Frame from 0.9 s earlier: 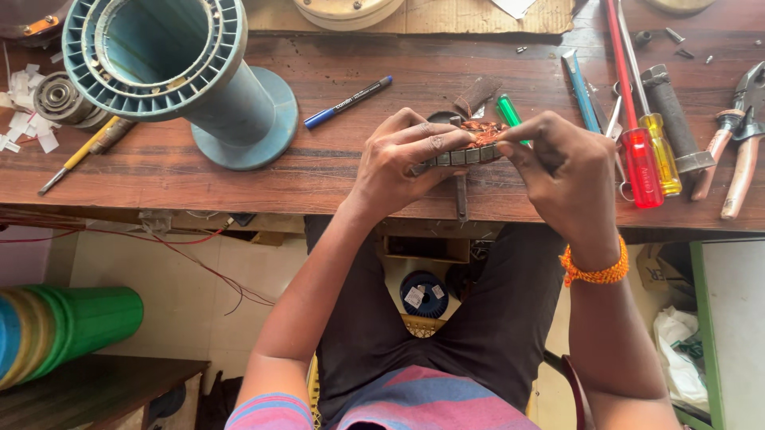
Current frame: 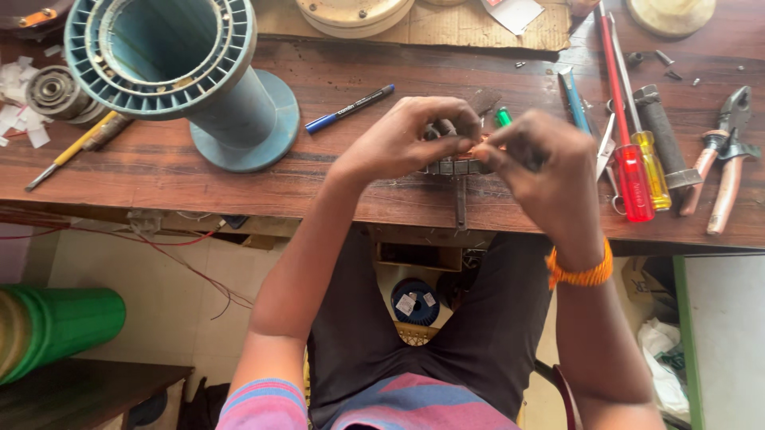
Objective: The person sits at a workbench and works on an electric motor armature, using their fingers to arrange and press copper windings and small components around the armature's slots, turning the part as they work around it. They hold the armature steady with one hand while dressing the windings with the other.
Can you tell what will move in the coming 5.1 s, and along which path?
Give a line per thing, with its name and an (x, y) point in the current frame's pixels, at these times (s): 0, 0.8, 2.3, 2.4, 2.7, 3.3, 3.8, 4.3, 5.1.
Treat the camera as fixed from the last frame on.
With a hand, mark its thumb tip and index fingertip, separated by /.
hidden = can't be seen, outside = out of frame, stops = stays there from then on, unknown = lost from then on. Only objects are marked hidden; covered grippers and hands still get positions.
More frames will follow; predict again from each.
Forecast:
left hand: (469, 150)/(475, 139) (474, 179)/(471, 150) (441, 146)/(454, 138) (439, 147)/(451, 140) (436, 148)/(443, 141) (485, 177)/(484, 128) (475, 174)/(473, 145) (478, 145)/(465, 121) (455, 166)/(463, 143)
right hand: (476, 147)/(488, 141) (510, 179)/(517, 174) (453, 184)/(463, 187) (451, 184)/(460, 188) (453, 184)/(454, 185) (490, 174)/(491, 170) (496, 149)/(498, 140) (474, 114)/(488, 106) (473, 186)/(480, 189)

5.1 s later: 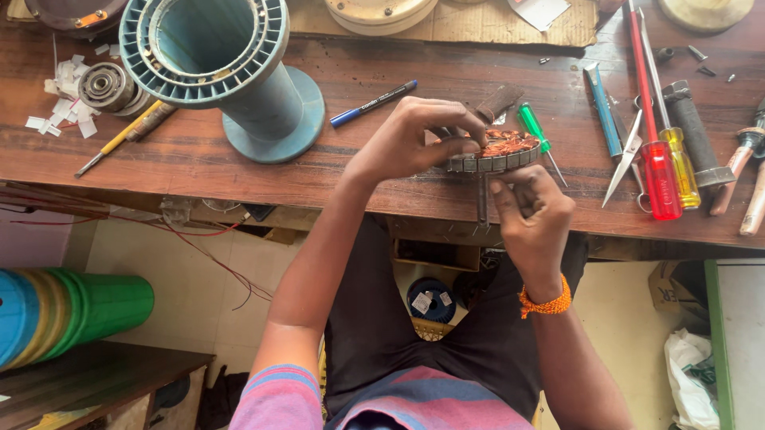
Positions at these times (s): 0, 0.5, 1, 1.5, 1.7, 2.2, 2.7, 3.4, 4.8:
left hand: (477, 161)/(486, 139) (494, 175)/(495, 142) (498, 165)/(491, 137) (468, 154)/(479, 143) (469, 153)/(482, 142) (488, 182)/(502, 133) (499, 177)/(504, 140) (492, 144)/(499, 135) (496, 176)/(500, 141)
right hand: (495, 183)/(502, 186) (525, 172)/(528, 163) (492, 121)/(502, 114) (478, 184)/(489, 182) (480, 185)/(488, 187) (507, 190)/(514, 193) (520, 155)/(521, 152) (498, 149)/(513, 141) (511, 149)/(522, 144)

